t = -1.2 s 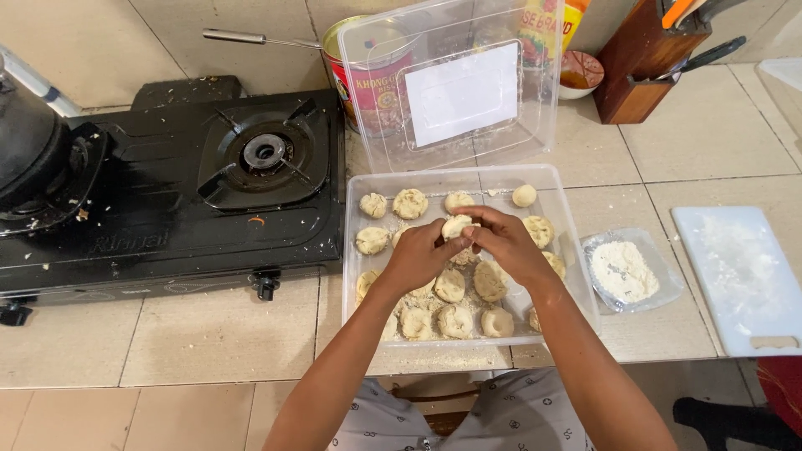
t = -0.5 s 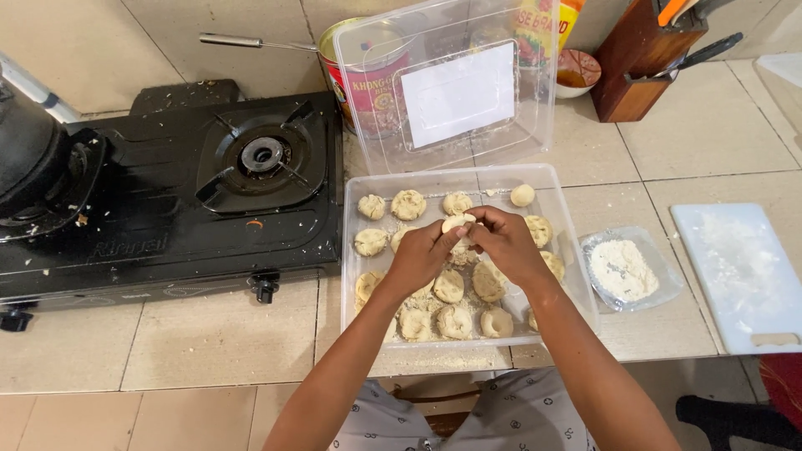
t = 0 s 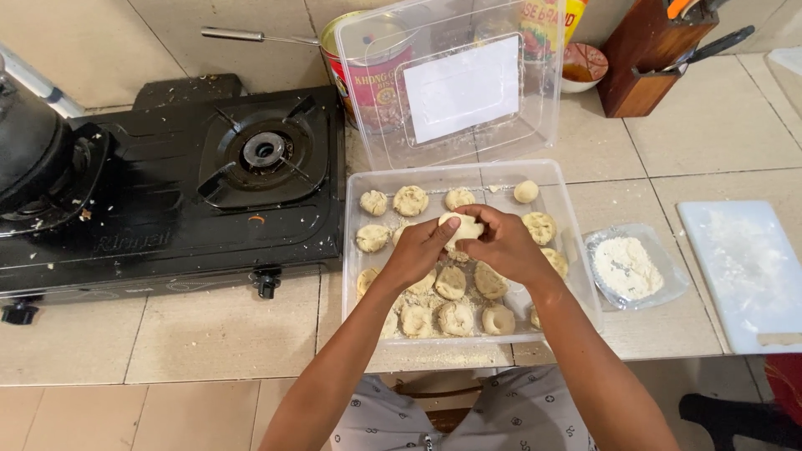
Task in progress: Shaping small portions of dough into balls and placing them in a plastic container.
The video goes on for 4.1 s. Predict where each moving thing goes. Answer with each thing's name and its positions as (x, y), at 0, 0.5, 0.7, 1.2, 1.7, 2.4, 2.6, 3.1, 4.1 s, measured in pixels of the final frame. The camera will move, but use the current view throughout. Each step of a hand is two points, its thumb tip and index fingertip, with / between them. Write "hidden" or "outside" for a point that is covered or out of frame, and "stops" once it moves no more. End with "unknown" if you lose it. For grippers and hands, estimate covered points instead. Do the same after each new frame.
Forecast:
small pale dough piece: (462, 227) (462, 227) (461, 230) (463, 231) (466, 229) (464, 230) (465, 228) (477, 231) (478, 232)
left hand: (456, 218)/(454, 249) (469, 251)/(458, 204) (468, 251)/(460, 219) (471, 253)/(464, 226) (461, 244)/(462, 232) (466, 249)/(459, 230) (458, 244)/(453, 241) (479, 252)/(469, 219) (488, 252)/(471, 216)
right hand: (458, 251)/(457, 213) (469, 227)/(463, 209) (469, 227)/(458, 211) (469, 232)/(458, 218) (459, 235)/(449, 230) (465, 236)/(450, 229) (456, 232)/(445, 221) (475, 221)/(464, 213) (479, 212)/(459, 211)

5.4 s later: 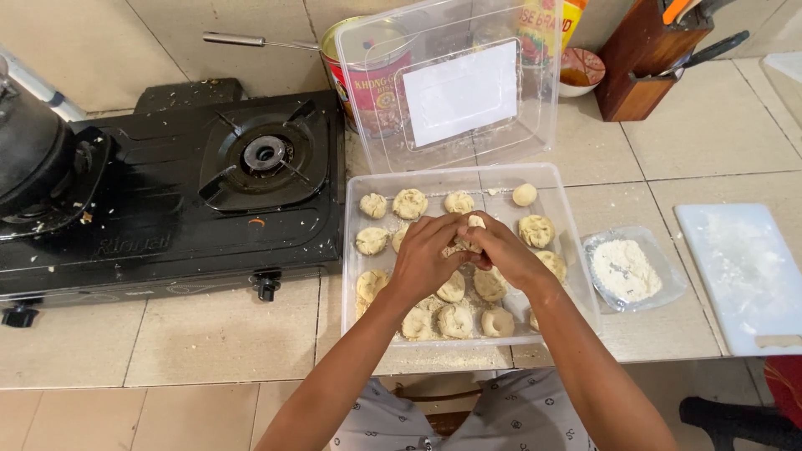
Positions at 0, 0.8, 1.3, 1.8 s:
left hand: (475, 252)/(466, 228) (478, 257)/(461, 199) (455, 244)/(465, 229) (480, 262)/(473, 218)
right hand: (465, 229)/(457, 230) (471, 233)/(459, 234) (455, 241)/(441, 234) (471, 239)/(459, 238)

